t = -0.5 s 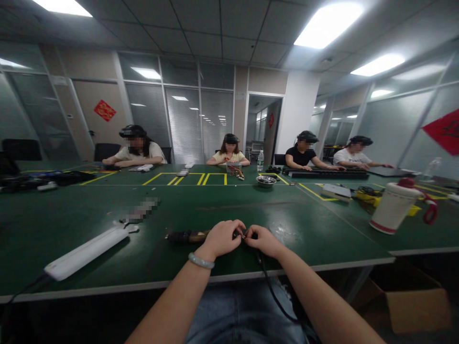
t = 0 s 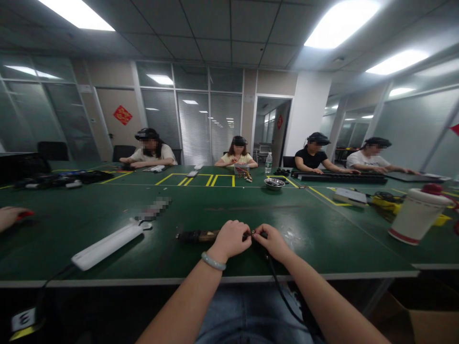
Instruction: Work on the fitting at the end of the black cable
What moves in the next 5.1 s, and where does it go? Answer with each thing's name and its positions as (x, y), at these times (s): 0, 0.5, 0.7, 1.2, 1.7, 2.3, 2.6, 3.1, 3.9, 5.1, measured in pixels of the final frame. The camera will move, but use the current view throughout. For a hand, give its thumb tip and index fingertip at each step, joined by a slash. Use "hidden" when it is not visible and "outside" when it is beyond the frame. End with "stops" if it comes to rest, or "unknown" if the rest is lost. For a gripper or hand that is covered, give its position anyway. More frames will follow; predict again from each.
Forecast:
brown cylindrical tool with black cable: (211, 236) (205, 237) (201, 237) (209, 233) (215, 237) stops
left hand: (250, 238)/(249, 236) (243, 227)/(237, 233) (243, 236)/(239, 230) (243, 237)/(242, 227) (250, 240)/(251, 235) (251, 240)/(251, 236) (249, 240)/(251, 236) (250, 240)/(251, 236) (250, 240)/(251, 236) (253, 242)/(251, 239)

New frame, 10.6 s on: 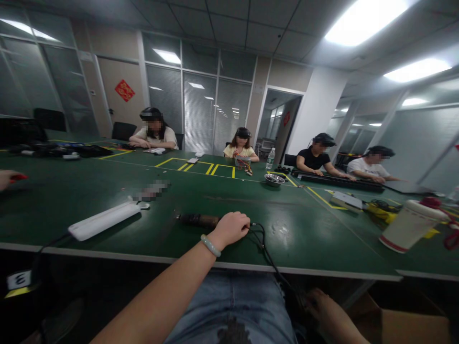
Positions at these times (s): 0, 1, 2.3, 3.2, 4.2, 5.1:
right hand: (311, 302)/(307, 305) (347, 256)/(345, 254) (255, 227)/(254, 229) stops

